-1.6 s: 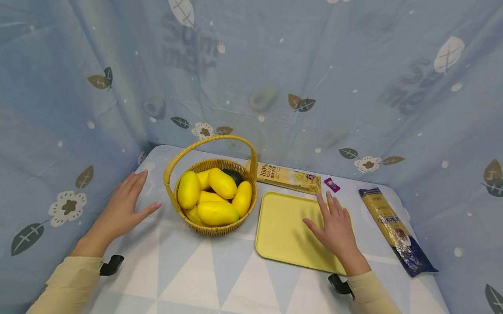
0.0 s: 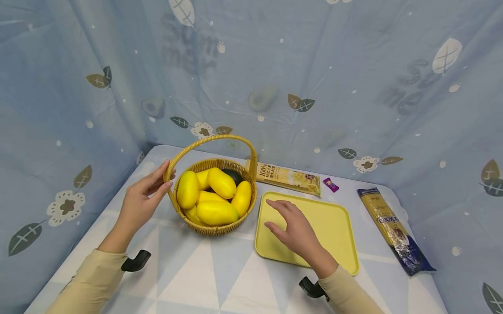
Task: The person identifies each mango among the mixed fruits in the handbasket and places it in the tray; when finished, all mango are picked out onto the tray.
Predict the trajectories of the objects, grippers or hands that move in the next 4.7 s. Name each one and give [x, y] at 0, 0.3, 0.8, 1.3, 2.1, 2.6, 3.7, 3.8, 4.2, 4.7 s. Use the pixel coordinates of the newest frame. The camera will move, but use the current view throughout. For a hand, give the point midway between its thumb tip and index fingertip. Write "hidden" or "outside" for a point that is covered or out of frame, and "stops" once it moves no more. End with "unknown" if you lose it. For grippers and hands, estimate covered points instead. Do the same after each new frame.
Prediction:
yellow mango with green tip: [217, 214] [217, 214] [217, 214] [216, 212] [214, 211] [221, 203] [275, 196] [280, 196] [281, 203] [279, 203]
right hand: [263, 213] [250, 213] [230, 213] [217, 212] [212, 212] [218, 206] [274, 198] [279, 197] [280, 200] [278, 202]

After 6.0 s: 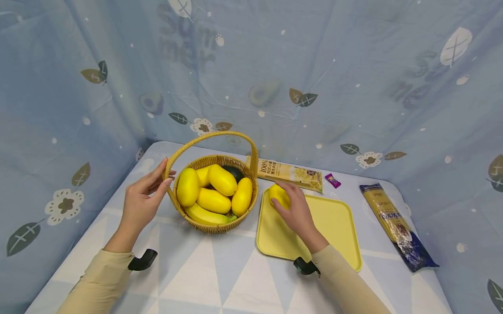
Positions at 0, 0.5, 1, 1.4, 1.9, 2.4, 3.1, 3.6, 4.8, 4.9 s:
yellow mango: [222, 180] [222, 180] [222, 180] [220, 179] [220, 179] [223, 181] [274, 194] [311, 200] [314, 205] [314, 205]
right hand: [271, 190] [246, 183] [225, 175] [216, 178] [216, 179] [220, 182] [272, 195] [309, 201] [314, 205] [314, 205]

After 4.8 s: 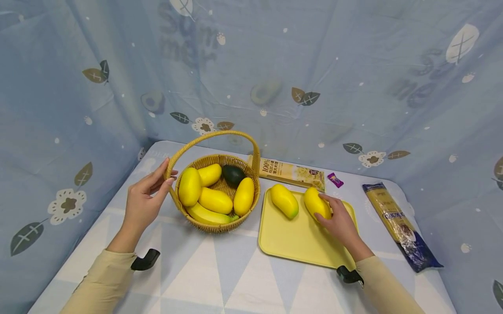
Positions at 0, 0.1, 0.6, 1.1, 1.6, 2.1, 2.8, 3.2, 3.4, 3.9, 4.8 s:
yellow mango: [189, 187] [189, 187] [189, 187] [189, 187] [189, 187] [189, 187] [189, 186] [188, 186] [188, 187] [194, 185] [231, 190]
right hand: [316, 205] [316, 205] [314, 201] [284, 194] [236, 186] [205, 180] [185, 177] [181, 180] [180, 181] [187, 179] [226, 182]

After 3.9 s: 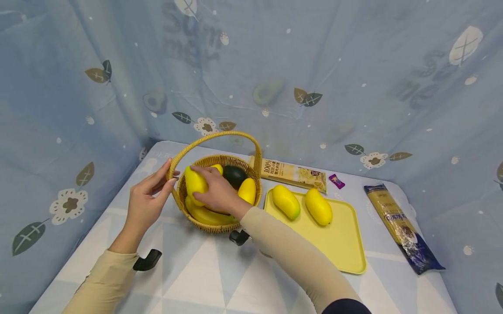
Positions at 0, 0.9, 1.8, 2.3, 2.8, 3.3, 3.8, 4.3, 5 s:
yellow mango: [196, 186] [233, 190] [312, 206] [345, 208] [348, 214] stops
right hand: [189, 180] [228, 183] [311, 201] [345, 201] [347, 208] [348, 209] [352, 205] [341, 199] [285, 195]

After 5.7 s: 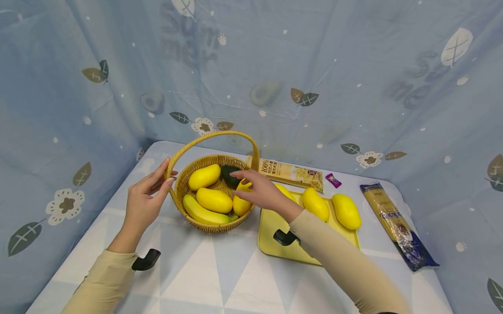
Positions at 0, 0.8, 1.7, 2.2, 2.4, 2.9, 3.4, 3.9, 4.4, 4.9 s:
yellow mango: [215, 201] [214, 200] [212, 193] [225, 195] [238, 193] [275, 212] [280, 231] [279, 233] stops
right hand: [230, 185] [207, 195] [207, 191] [221, 191] [236, 191] [272, 211] [277, 229] [276, 230] [274, 217] [249, 198]

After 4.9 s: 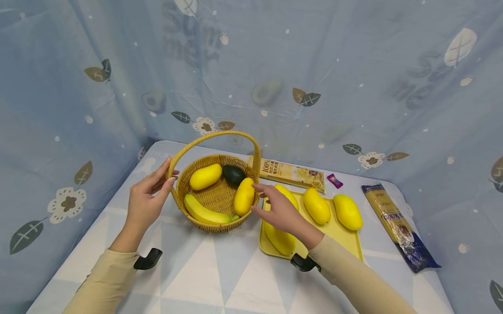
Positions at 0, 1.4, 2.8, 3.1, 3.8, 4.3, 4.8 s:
yellow mango: [244, 196] [231, 194] [236, 194] [249, 190] [303, 215] [314, 236] [313, 239]
right hand: [250, 198] [225, 193] [229, 187] [245, 184] [300, 210] [309, 229] [309, 232]

